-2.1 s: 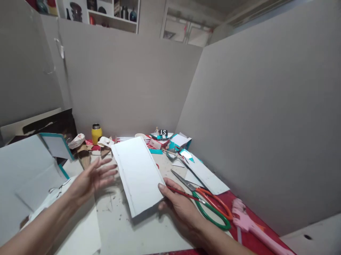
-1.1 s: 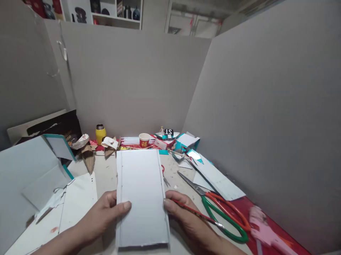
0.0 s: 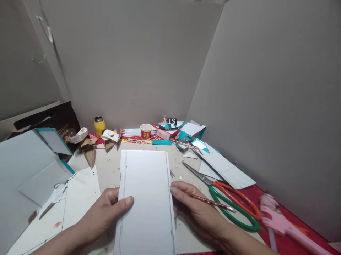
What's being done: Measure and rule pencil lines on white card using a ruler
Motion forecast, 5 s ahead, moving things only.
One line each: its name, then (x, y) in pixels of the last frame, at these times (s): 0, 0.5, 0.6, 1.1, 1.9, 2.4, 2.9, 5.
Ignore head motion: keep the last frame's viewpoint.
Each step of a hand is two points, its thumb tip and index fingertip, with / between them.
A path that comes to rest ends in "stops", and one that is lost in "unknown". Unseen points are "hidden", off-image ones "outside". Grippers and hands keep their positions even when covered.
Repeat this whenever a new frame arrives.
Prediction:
white rectangular card: (145, 200) (143, 197) (143, 197) (145, 197) (135, 175) (129, 169) (130, 171) (147, 212)
red pencil: (207, 201) (205, 198) (202, 199) (203, 197) (191, 194) (180, 205) (193, 210) (193, 198)
left hand: (134, 199)/(141, 205) (133, 196)/(141, 199) (133, 197)/(141, 199) (133, 196)/(140, 197) (138, 200)/(142, 197) (133, 192)/(137, 184) (134, 194)/(141, 191) unknown
right hand: (170, 188)/(168, 196) (171, 185)/(166, 190) (169, 188)/(166, 191) (170, 191)/(169, 194) (170, 186)/(165, 178) (167, 192)/(160, 186) (162, 197)/(160, 203) (173, 187)/(166, 184)

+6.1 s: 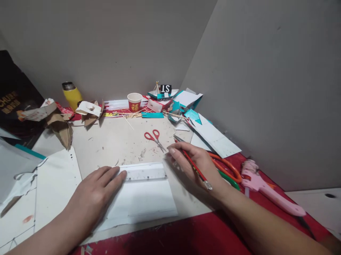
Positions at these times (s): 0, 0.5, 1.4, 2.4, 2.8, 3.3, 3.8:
white rectangular card: (133, 196) (135, 195) (137, 197) (163, 228) (156, 227) (153, 221) (150, 219)
red pencil: (193, 164) (172, 183) (176, 209) (220, 228) (213, 232) (216, 228) (216, 227)
clear plastic ruler: (133, 174) (127, 176) (132, 177) (159, 208) (149, 195) (148, 193) (145, 198)
left hand: (109, 185)/(125, 172) (128, 205)/(127, 178) (137, 221)/(137, 178) (139, 235)/(154, 210) (118, 185)/(113, 160) outside/(151, 209) (133, 235)/(145, 211)
right hand: (168, 151)/(166, 155) (155, 176)/(146, 165) (166, 223)/(148, 176) (214, 251)/(194, 204) (200, 239)/(180, 193) (201, 239)/(180, 190) (200, 235)/(181, 195)

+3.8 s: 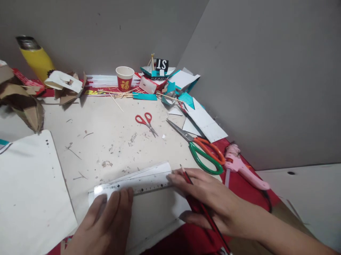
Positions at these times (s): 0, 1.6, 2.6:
red pencil: (204, 209) (192, 183) (189, 187)
left hand: (120, 222)/(133, 198) (129, 224)/(136, 198) (132, 230)/(139, 203)
right hand: (187, 216)/(172, 181) (175, 178)/(167, 166) (173, 181)/(162, 168)

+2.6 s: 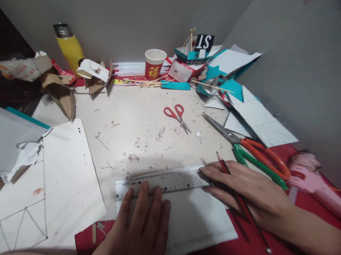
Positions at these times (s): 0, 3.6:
red pencil: (241, 201) (249, 221)
right hand: (210, 187)/(202, 171) (220, 200)/(210, 186)

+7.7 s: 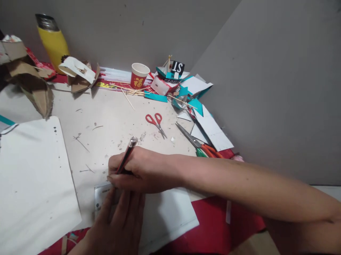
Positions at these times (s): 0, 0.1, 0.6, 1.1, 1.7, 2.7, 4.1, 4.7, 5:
red pencil: (124, 160) (126, 160) (139, 161) (160, 163) (196, 160) (229, 184) (246, 196) (212, 161) (212, 164)
clear plastic ruler: (131, 194) (130, 194) (133, 192) (137, 187) stops
left hand: (133, 228)/(143, 200) (134, 229)/(142, 199) (139, 233)/(143, 199) (144, 236)/(144, 199) (152, 249)/(145, 199) (151, 248)/(144, 200) outside/(148, 195) (167, 254)/(152, 193) (151, 217)/(159, 193)
right hand: (111, 182)/(126, 182) (113, 182)/(128, 182) (125, 180)/(139, 184) (143, 177)/(158, 183) (171, 170)/(171, 177) (198, 171)/(185, 163) (201, 179)/(189, 172) (185, 160)/(180, 164) (183, 163)/(177, 166)

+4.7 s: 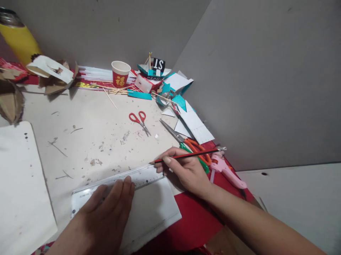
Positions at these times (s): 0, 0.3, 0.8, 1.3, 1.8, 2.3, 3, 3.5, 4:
red pencil: (188, 155) (188, 158) (191, 154) (192, 156) (195, 156) (195, 157) (199, 163) (186, 164) (175, 154)
clear plastic ruler: (120, 186) (119, 187) (119, 186) (119, 188) (118, 190) stops
left hand: (146, 252)/(135, 193) (134, 216)/(143, 192) (139, 212)/(147, 187) (139, 210)/(146, 187) unknown
right hand: (163, 157)/(161, 161) (162, 160)/(158, 164) (166, 156)/(161, 160) (166, 158)/(160, 161) (168, 154)/(162, 156) (167, 156)/(161, 158) (168, 160)/(161, 162) (155, 168)/(153, 172) (150, 167)/(150, 172)

